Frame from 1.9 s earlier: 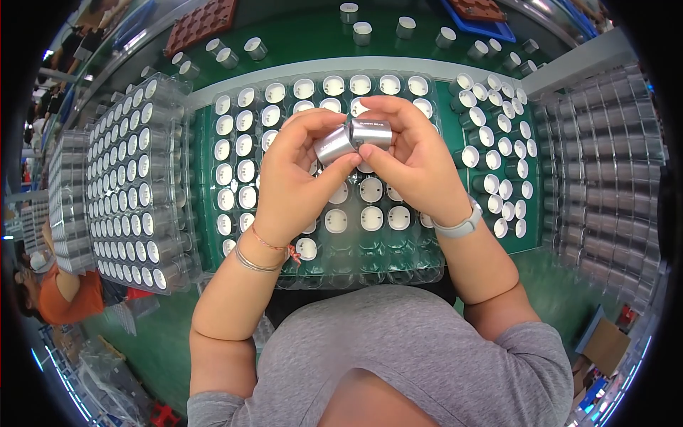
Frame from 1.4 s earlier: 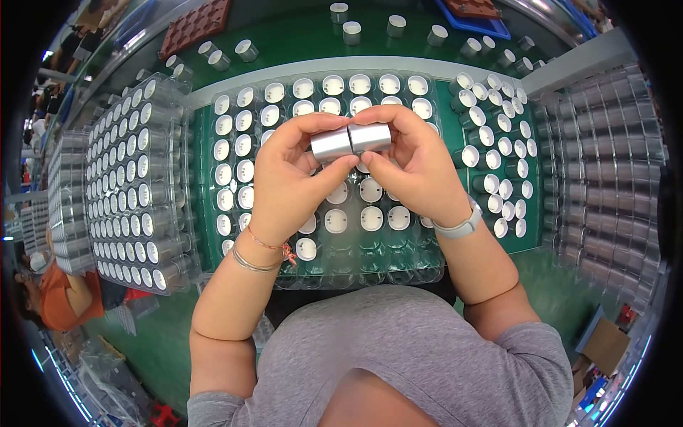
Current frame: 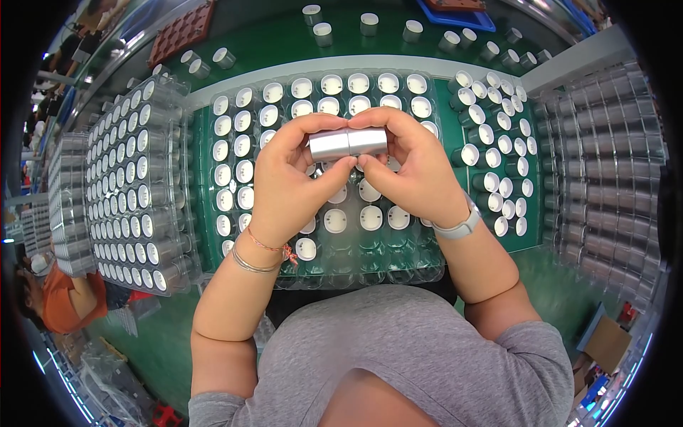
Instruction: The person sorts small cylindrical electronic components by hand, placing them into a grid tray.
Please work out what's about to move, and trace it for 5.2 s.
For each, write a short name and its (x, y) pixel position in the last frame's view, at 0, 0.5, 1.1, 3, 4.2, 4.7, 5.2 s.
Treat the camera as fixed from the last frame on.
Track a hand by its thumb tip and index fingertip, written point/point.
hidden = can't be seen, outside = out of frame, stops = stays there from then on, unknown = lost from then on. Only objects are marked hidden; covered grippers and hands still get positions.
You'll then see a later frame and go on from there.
left hand: (351, 162)/(341, 123) (351, 162)/(341, 122) (352, 160)/(341, 122) (351, 159)/(342, 123) (351, 164)/(324, 100) (350, 163)/(328, 105) unknown

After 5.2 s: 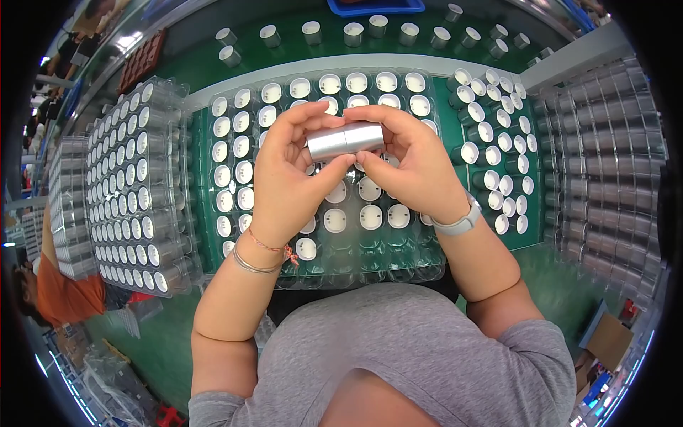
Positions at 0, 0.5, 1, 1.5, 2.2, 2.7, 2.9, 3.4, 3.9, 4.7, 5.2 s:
silver cylindrical component with white end: (327, 143) (328, 143) (328, 141) (325, 147) (332, 133) (332, 132) (331, 131) (320, 126) (305, 132) (332, 133) (330, 131)
silver cylindrical component with white end: (364, 137) (365, 137) (367, 134) (369, 139) (369, 131) (370, 133) (374, 134) (378, 134) (379, 145) (363, 130) (360, 131)
right hand: (362, 156)/(349, 114) (363, 157)/(349, 116) (361, 155)/(352, 112) (367, 128)/(359, 125) (360, 150)/(349, 113) (360, 151)/(349, 116) (360, 151)/(353, 117) (364, 146)/(358, 114) (357, 155)/(366, 143) (363, 151)/(353, 106) (358, 155)/(349, 111)

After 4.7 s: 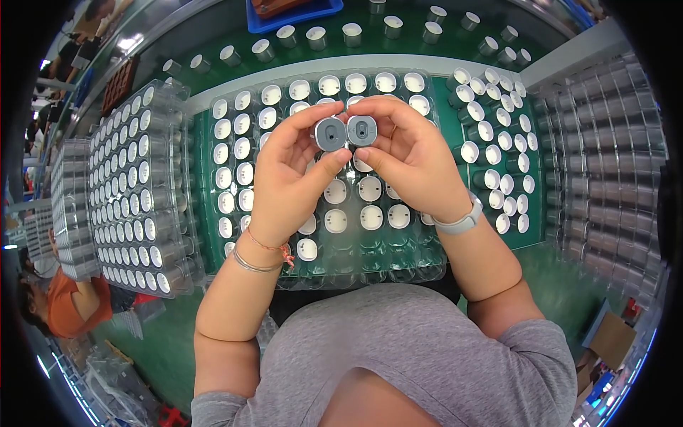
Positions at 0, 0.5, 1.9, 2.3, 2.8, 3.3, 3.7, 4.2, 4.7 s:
silver cylindrical component with white end: (331, 133) (329, 131) (325, 131) (289, 121) (249, 203) (267, 228) (293, 239) (337, 256) (354, 246)
silver cylindrical component with white end: (362, 130) (359, 131) (355, 140) (355, 136) (359, 208) (340, 247) stops
left hand: (349, 156)/(335, 108) (345, 151)/(333, 110) (343, 149)/(330, 110) (310, 123)/(287, 87) (254, 206)/(237, 160) (293, 231)/(268, 199) (319, 247)/(292, 206) (346, 256)/(347, 220) (353, 246)/(347, 225)
right hand: (362, 151)/(351, 106) (357, 155)/(348, 111) (355, 161)/(346, 122) (351, 155)/(347, 116) (357, 228)/(334, 179) (347, 265)/(326, 235) (356, 266)/(341, 213) (343, 266)/(345, 220) (366, 248)/(364, 211)

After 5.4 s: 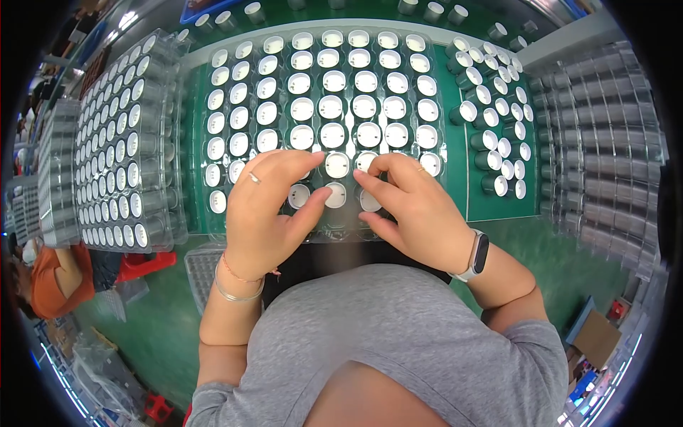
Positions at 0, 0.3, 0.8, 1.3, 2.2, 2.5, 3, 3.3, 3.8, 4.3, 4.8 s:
silver cylindrical component with white end: hidden hidden hidden hidden hidden hidden hidden outside (369, 98) (348, 64) (316, 84)
silver cylindrical component with white end: hidden hidden hidden hidden hidden hidden hidden hidden (394, 132) (425, 107) (386, 87)
left hand: (322, 190)/(320, 157) (312, 261)/(281, 269) unknown
right hand: (374, 217)/(359, 180) (387, 227)/(369, 186) (380, 215)/(367, 188) (386, 204)/(371, 199) (400, 230)/(380, 186) (422, 18)/outside (412, 1)/outside outside (382, 78)/(362, 67) (422, 64)/(404, 58) (375, 98)/(364, 65)

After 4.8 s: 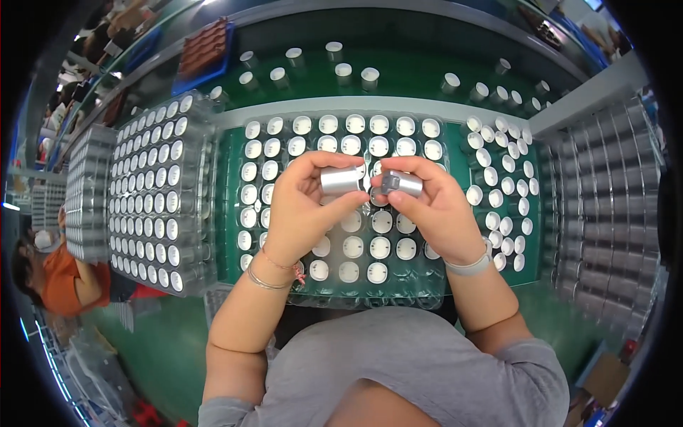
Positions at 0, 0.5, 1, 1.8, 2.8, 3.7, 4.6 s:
silver cylindrical component with white end: (401, 185) (383, 189) (382, 185) (374, 178) (382, 185) (386, 185) (383, 174)
left hand: (363, 197)/(352, 162) (365, 210)/(360, 171) (365, 210)/(362, 171) (360, 197)/(358, 167) (356, 190)/(363, 170) (362, 203)/(353, 157) (359, 194)/(350, 138)
right hand: (390, 197)/(384, 161) (384, 205)/(374, 168) (387, 190)/(377, 167) (377, 195)/(369, 160) (384, 179)/(376, 166) (381, 203)/(379, 165) (387, 188)/(384, 153)

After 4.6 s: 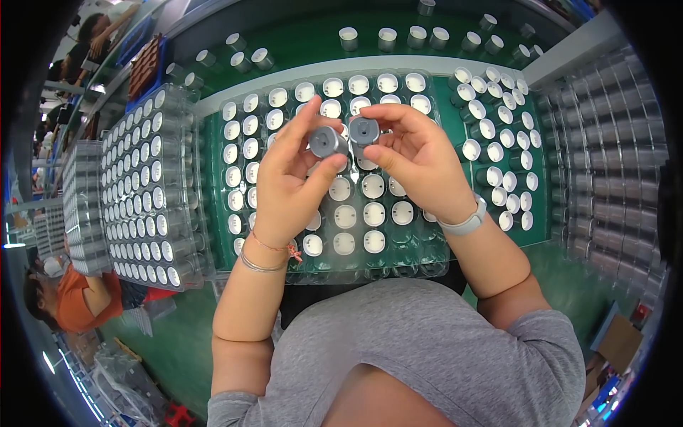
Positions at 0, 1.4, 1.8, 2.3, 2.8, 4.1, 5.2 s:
silver cylindrical component with white end: (326, 143) (341, 153) (330, 150) (354, 164) (375, 185) (434, 240) (434, 240)
silver cylindrical component with white end: (364, 133) (378, 133) (410, 190) (409, 235) (403, 243) stops
silver cylindrical component with white end: (440, 37) (440, 37) (440, 37) (440, 37) (440, 37) (440, 37) (345, 146)
silver cylindrical component with white end: (471, 41) (471, 41) (471, 41) (471, 41) (471, 41) (471, 41) (385, 183)
left hand: (341, 158)/(322, 100) (338, 157)/(338, 123) (313, 158)/(337, 127) (351, 177)/(362, 137) (375, 204)/(379, 156) (384, 190)/(387, 170) (353, 164)/(339, 116)
right hand: (370, 148)/(363, 112) (374, 131)/(371, 116) (409, 206)/(405, 176) (408, 261)/(400, 215) (400, 260)/(413, 196) (409, 37)/(400, 3) (356, 135)/(350, 135)

